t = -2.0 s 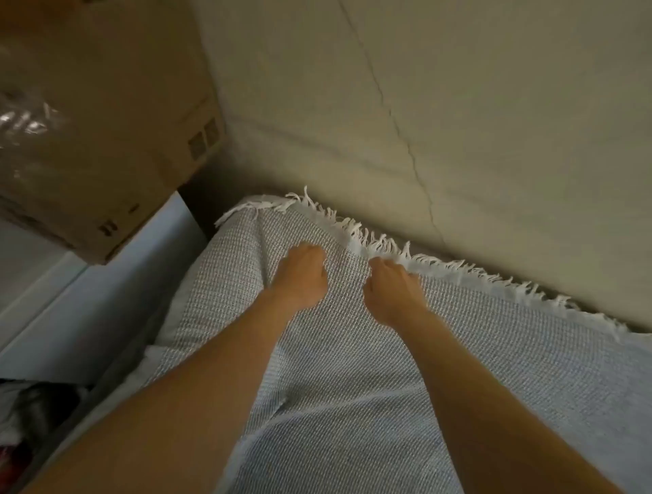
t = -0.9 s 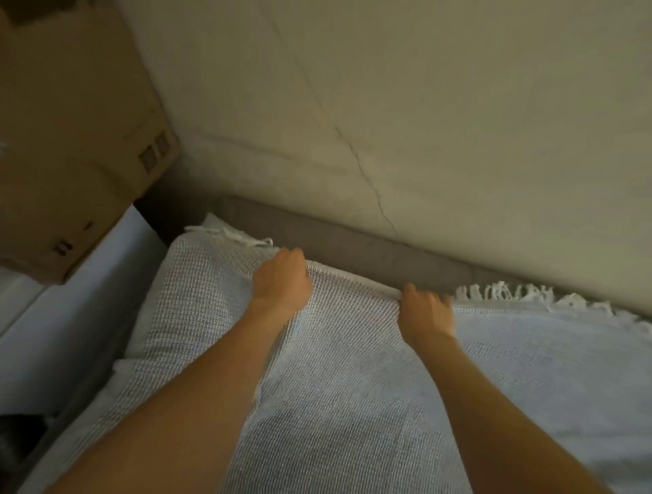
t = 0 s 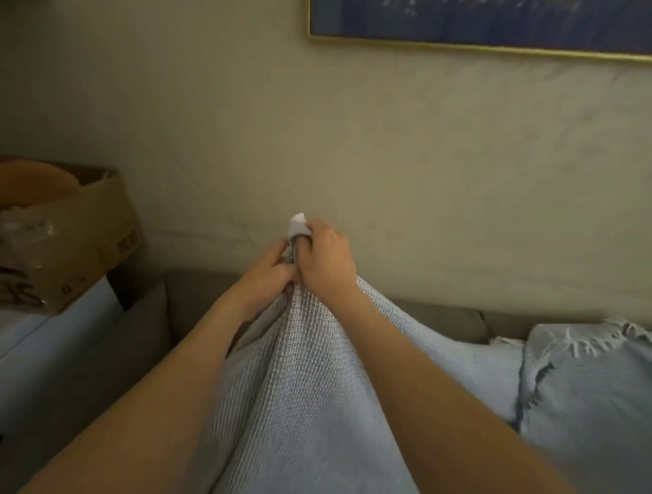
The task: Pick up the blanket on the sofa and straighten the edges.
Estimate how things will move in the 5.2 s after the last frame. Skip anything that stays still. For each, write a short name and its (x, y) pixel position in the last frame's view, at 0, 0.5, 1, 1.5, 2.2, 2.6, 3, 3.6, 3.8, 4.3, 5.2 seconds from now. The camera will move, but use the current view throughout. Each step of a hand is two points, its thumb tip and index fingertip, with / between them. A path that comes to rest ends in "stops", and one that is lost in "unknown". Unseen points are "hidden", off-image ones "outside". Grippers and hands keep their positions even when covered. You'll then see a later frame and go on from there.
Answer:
light blue-grey fringed woven blanket: (316, 392) (360, 399) (311, 377) (298, 328) (296, 406) (314, 449) (323, 421) (324, 443) (326, 448) (334, 422) (318, 424)
left hand: (304, 276)/(315, 246) (327, 228)/(337, 222) (254, 193)/(264, 184) (231, 130)/(237, 123) (273, 286)/(270, 273) (261, 290)/(263, 294) (253, 250)/(259, 242) (309, 338)/(312, 331) (320, 344)/(324, 327) (287, 318)/(286, 336) (297, 288)/(298, 301)
right hand: (305, 233)/(304, 237) (367, 292)/(372, 278) (352, 308)/(356, 306) (364, 127)/(362, 116) (343, 308)/(354, 309) (364, 382)/(367, 376) (366, 369)/(376, 372) (321, 348)/(323, 307) (323, 351)/(342, 356) (394, 276)/(386, 287) (330, 356)/(358, 358)

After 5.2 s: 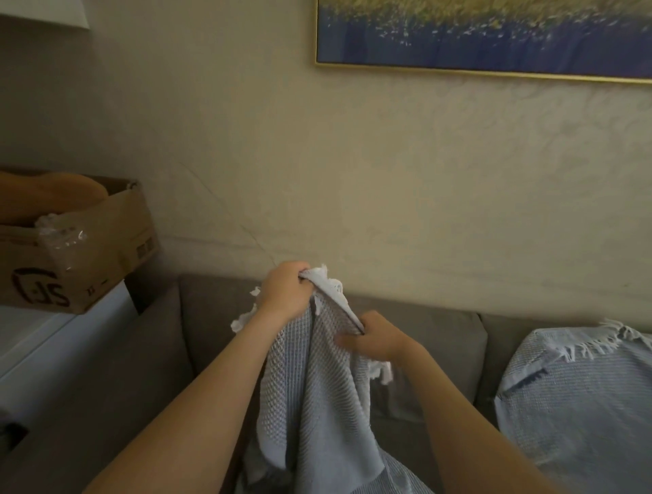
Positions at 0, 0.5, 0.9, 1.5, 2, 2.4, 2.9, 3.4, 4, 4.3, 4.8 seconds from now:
light blue-grey fringed woven blanket: (326, 397) (312, 407) (323, 416) (321, 411) (321, 443) (312, 433) (328, 425) (326, 427) (324, 420) (320, 423) (327, 456)
left hand: (307, 280)/(308, 291) (304, 332)/(294, 295) (312, 305)/(312, 313) (290, 292)/(287, 280) (305, 323)/(313, 322) (276, 282)/(280, 276) (304, 326)/(299, 292) (291, 296)/(304, 290) (244, 282)/(238, 283) (266, 293)/(258, 296) (337, 345)/(332, 341)
right hand: (336, 340)/(361, 341) (344, 341)/(346, 341) (326, 321)/(343, 326) (363, 339)/(357, 339) (333, 349)/(340, 337) (357, 421)/(347, 404) (359, 289)/(372, 314) (343, 365)/(338, 356) (383, 391)/(403, 375) (356, 359)/(368, 378) (323, 373)/(315, 347)

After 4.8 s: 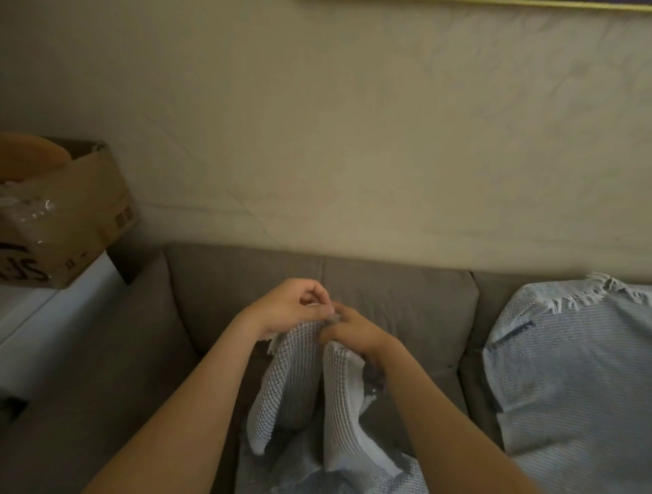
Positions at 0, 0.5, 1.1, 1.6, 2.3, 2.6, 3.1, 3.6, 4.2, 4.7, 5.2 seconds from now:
light blue-grey fringed woven blanket: (326, 418) (335, 412) (340, 408) (333, 413) (334, 411) (335, 413) (329, 407) (329, 403) (324, 388) (322, 360) (319, 363)
left hand: (332, 311)/(327, 306) (307, 322)/(297, 336) (321, 307)/(298, 323) (318, 295)/(306, 315) (309, 287)/(313, 303) (331, 300)/(331, 296) (320, 296)/(326, 283) (323, 286)/(334, 272) (309, 264)/(312, 250) (301, 207)/(306, 194) (308, 203)/(317, 176)
right hand: (319, 339)/(310, 313) (358, 303)/(357, 313) (395, 300)/(387, 304) (346, 310)/(335, 314) (331, 311)/(349, 323) (334, 293)/(338, 309) (329, 282)/(336, 296) (339, 274)/(344, 282) (358, 288)/(354, 270) (335, 262)/(345, 268) (300, 254)/(325, 278)

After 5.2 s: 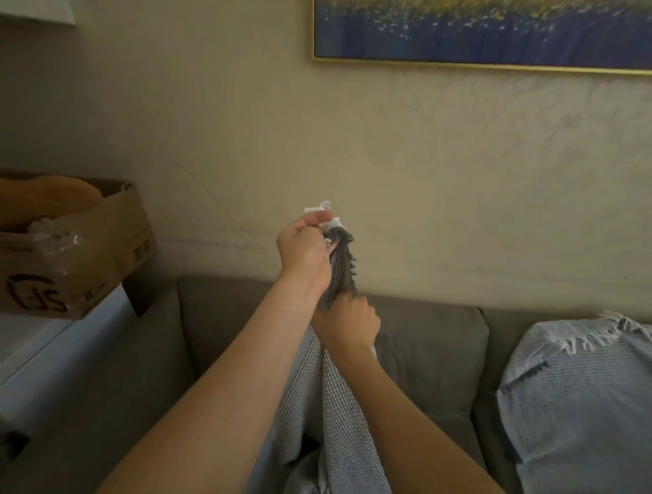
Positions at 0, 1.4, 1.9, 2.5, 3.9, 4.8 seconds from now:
light blue-grey fringed woven blanket: (331, 402) (330, 388) (335, 404) (336, 410) (325, 368) (323, 331)
left hand: (322, 245)/(332, 221) (280, 251)/(299, 232) (262, 265)/(281, 248) (322, 307)/(310, 305) (298, 213)/(302, 215) (306, 168)/(300, 169)
right hand: (314, 292)/(337, 316) (362, 302)/(361, 304) (371, 319)/(359, 318) (367, 309)/(361, 319) (344, 350)/(365, 356) (351, 320)/(336, 311)

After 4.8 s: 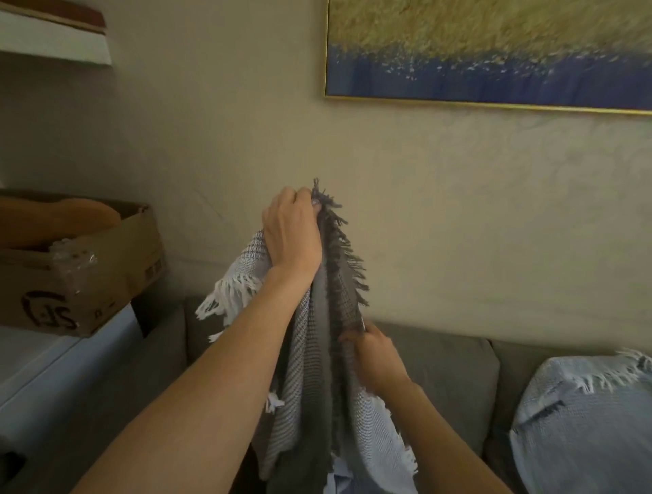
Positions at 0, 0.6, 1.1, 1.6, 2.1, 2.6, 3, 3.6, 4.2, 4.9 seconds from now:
light blue-grey fringed woven blanket: (326, 362) (309, 366) (307, 378) (306, 401) (304, 404) (308, 416) (304, 418) (307, 417) (325, 419) (321, 396)
left hand: (314, 200)/(308, 202) (302, 198)/(301, 205) (266, 220)/(264, 226) (267, 238)/(262, 240) (261, 254)/(258, 257) (269, 263)/(264, 264) (262, 273)/(256, 272) (265, 273)/(258, 272) (307, 282)/(289, 284) (307, 273)/(302, 276)
right hand: (354, 350)/(340, 340) (323, 361)/(336, 375) (361, 382)/(384, 396) (349, 405)/(373, 421) (365, 410)/(388, 422) (360, 415)/(379, 431) (378, 424)/(387, 429) (369, 433)/(379, 438) (406, 380)/(415, 388) (410, 352)/(407, 357)

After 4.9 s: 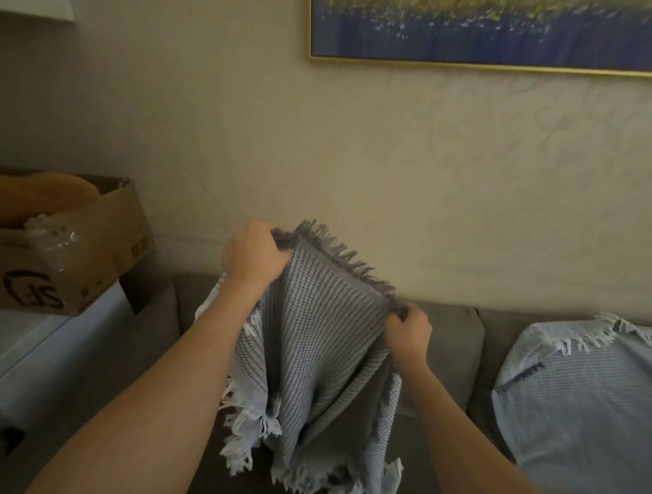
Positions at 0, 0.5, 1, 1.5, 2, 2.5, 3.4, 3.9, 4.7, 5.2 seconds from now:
light blue-grey fringed woven blanket: (311, 362) (330, 354) (326, 380) (320, 369) (299, 324) (311, 326) (319, 341) (293, 343) (295, 333) (294, 332)
left hand: (294, 242)/(289, 246) (270, 234)/(276, 239) (326, 298)/(304, 294) (321, 266)/(307, 270) (266, 187)/(273, 193) (258, 188)/(262, 187) (273, 206)/(278, 209) (286, 203)/(291, 207) (266, 196)/(269, 200) (264, 194)/(268, 194)
right hand: (398, 318)/(394, 323) (387, 251)/(395, 267) (395, 282)/(402, 290) (349, 257)/(356, 262) (350, 300)/(359, 309) (361, 314)/(370, 304) (366, 342)/(357, 327) (305, 334)/(315, 331) (349, 303)/(352, 317) (352, 427)/(352, 411)

